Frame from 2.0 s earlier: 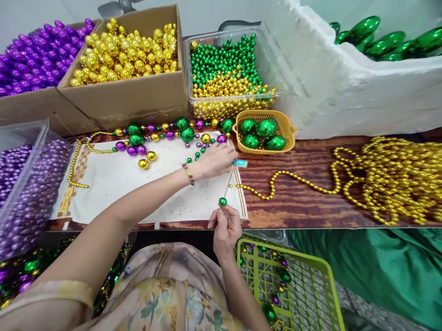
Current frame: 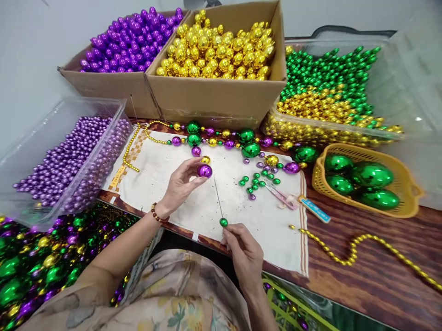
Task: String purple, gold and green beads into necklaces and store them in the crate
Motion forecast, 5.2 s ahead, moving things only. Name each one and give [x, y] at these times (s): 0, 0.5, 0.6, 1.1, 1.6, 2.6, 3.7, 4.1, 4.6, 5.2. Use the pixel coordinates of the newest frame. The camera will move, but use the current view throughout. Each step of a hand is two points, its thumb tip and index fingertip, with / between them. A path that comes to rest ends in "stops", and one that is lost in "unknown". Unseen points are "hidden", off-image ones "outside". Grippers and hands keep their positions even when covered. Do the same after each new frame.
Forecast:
long beading needle: [218, 199] [222, 207] [223, 208] [224, 207] [231, 211] [224, 208] [227, 210] [227, 212] [243, 199] [244, 204]
small green bead: [224, 222] [230, 233] [230, 233] [230, 231] [235, 229] [226, 223] [230, 230] [230, 226] [248, 227] [255, 232]
large purple bead: [205, 171] [217, 174] [219, 175] [223, 178] [235, 191] [235, 189] [238, 186] [241, 195] [249, 216] [259, 221]
left hand: [207, 178]/[204, 159] [217, 176]/[217, 165] [218, 175]/[218, 165] [221, 179]/[223, 169] [236, 195]/[235, 179] [240, 196]/[234, 178] [242, 193]/[235, 175] [248, 203]/[242, 180] [267, 153]/[269, 152] [290, 111]/[294, 112]
right hand: [227, 230]/[223, 233] [231, 241]/[226, 243] [231, 240]/[226, 243] [231, 237]/[226, 240] [232, 236]/[228, 238] [224, 231]/[220, 231] [228, 235]/[224, 240] [228, 232]/[224, 236] [242, 230]/[238, 235] [252, 236]/[245, 242]

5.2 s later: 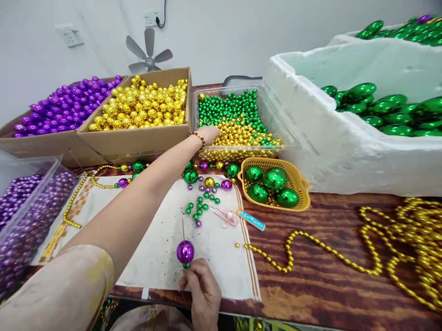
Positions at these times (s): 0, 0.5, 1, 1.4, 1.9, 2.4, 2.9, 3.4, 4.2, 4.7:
long beading needle: [184, 234] [187, 228] [170, 231] [172, 230] [200, 244] [233, 235] [366, 316] [313, 292] [254, 266] [226, 250]
small green bead: [186, 265] [193, 257] [186, 260] [188, 258] hidden hidden hidden [103, 214] stops
large purple bead: [185, 252] [186, 246] [169, 249] [171, 245] [176, 257] [146, 240] [125, 228] [109, 218] stops
small gold bead: hidden [181, 186] [155, 203] [158, 209] hidden hidden hidden hidden [119, 228] [119, 228]
extra-large green bead: [258, 193] [258, 193] [258, 193] [258, 193] [258, 193] [258, 193] [258, 193] [258, 193] [270, 199] [207, 222]
left hand: [210, 140]/[215, 140] [180, 181]/[186, 182] [154, 198]/[161, 200] [156, 203]/[165, 206] [195, 239]/[195, 249] [183, 256]/[179, 269] [113, 223]/[116, 218] [179, 215]/[184, 205] [284, 217]/[280, 180] [209, 245]/[206, 215]
right hand: [191, 269]/[185, 279] [189, 271]/[184, 277] [175, 278]/[172, 282] [177, 273]/[179, 273] [197, 245]/[200, 235] [217, 245]/[222, 245] [336, 295]/[353, 316] [334, 312]/[332, 306] [253, 294]/[243, 281] [219, 280]/[214, 272]

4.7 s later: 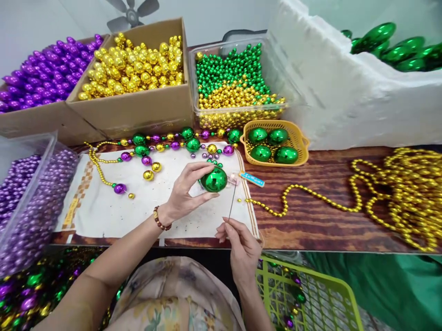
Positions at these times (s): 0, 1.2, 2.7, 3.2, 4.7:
long beading needle: [232, 202] [201, 200] [227, 188] [217, 189] [209, 201]
extra-large green bead: [214, 179] [185, 164] [227, 204] [220, 203] [189, 206]
left hand: [218, 196]/[215, 167] [186, 174]/[182, 150] [192, 160]/[196, 159] [195, 159]/[197, 158] [207, 186]/[208, 191]
right hand: [227, 225]/[222, 220] [204, 221]/[199, 216] [225, 218]/[223, 224] [222, 219]/[219, 221] [211, 209]/[207, 207]

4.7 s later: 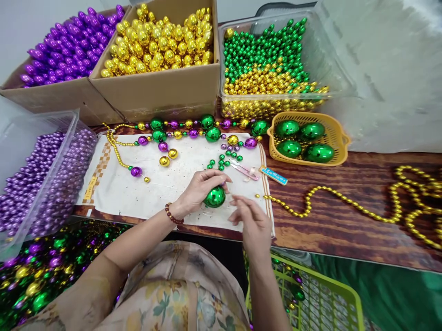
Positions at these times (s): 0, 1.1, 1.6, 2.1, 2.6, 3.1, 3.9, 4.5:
long beading needle: [229, 193] [331, 220] [286, 211] [252, 204] [225, 199] [212, 196] [206, 194] [210, 198]
extra-large green bead: [214, 195] [159, 181] [149, 183] [140, 186] stops
large gold bead: [164, 161] [164, 161] [164, 161] [163, 158] [183, 163] [199, 166] [196, 163] [204, 176]
left hand: [230, 177]/[230, 182] [169, 183]/[169, 184] [160, 187]/[158, 186] [168, 162]/[164, 158] [186, 170]/[186, 153] [200, 172]/[200, 158] [195, 164]/[195, 153] [206, 185]/[204, 167]
right hand: [230, 201]/[226, 198] [318, 219]/[315, 227] unknown

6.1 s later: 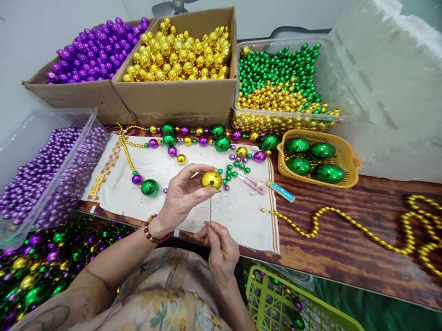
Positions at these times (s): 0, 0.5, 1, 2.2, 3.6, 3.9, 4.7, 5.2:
long beading needle: [211, 208] [212, 205] [209, 209] [207, 202] [246, 188] [245, 181] [213, 206] [212, 204]
large gold bead: [211, 181] [211, 179] [210, 177] [177, 150] [223, 195] [227, 200] [210, 167] [211, 172]
left hand: [214, 189]/[212, 172] [215, 187]/[211, 171] [213, 181]/[210, 167] [181, 155]/[180, 143] [219, 197]/[225, 187] [231, 210]/[230, 191] [208, 167]/[209, 156] [209, 172]/[211, 160]
right hand: [210, 229]/[202, 224] [211, 225]/[203, 222] [207, 236]/[200, 230] [210, 229]/[204, 226] [228, 217]/[221, 214] [226, 215]/[218, 214] [215, 235]/[208, 230] [213, 232]/[206, 228]

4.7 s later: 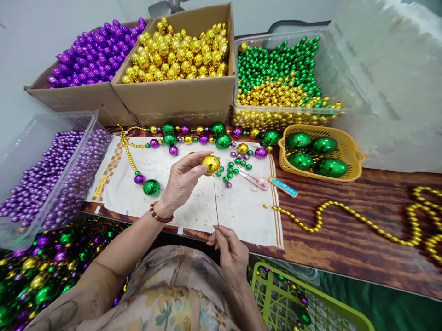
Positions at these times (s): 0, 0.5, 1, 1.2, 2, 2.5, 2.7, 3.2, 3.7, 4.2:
long beading needle: [216, 203] [215, 201] [219, 205] [220, 204] [250, 199] [246, 197] [234, 195] [217, 194] [222, 197] [221, 185]
large gold bead: [211, 165] [213, 169] [222, 185] [224, 188] [244, 214] [242, 213] [234, 214] [222, 212] [222, 202] [221, 204]
small green bead: hidden [227, 175] [227, 175] [227, 175] [227, 175] [234, 177] [233, 172] [213, 171] [225, 190] [222, 192]
left hand: [209, 165]/[211, 154] [210, 169]/[213, 158] [217, 189]/[220, 171] [219, 194]/[223, 176] [228, 186]/[230, 184] [227, 179]/[231, 178] [224, 169]/[226, 168] [210, 169]/[215, 166] [224, 189]/[228, 183] [213, 180]/[219, 180]
right hand: [218, 232]/[211, 228] [216, 229]/[209, 225] [215, 224]/[210, 219] [215, 222]/[209, 218] [240, 226]/[233, 226] [239, 225]/[232, 224] [234, 227]/[227, 226] [227, 230]/[220, 225] [222, 217]/[215, 215] [220, 215]/[216, 216]

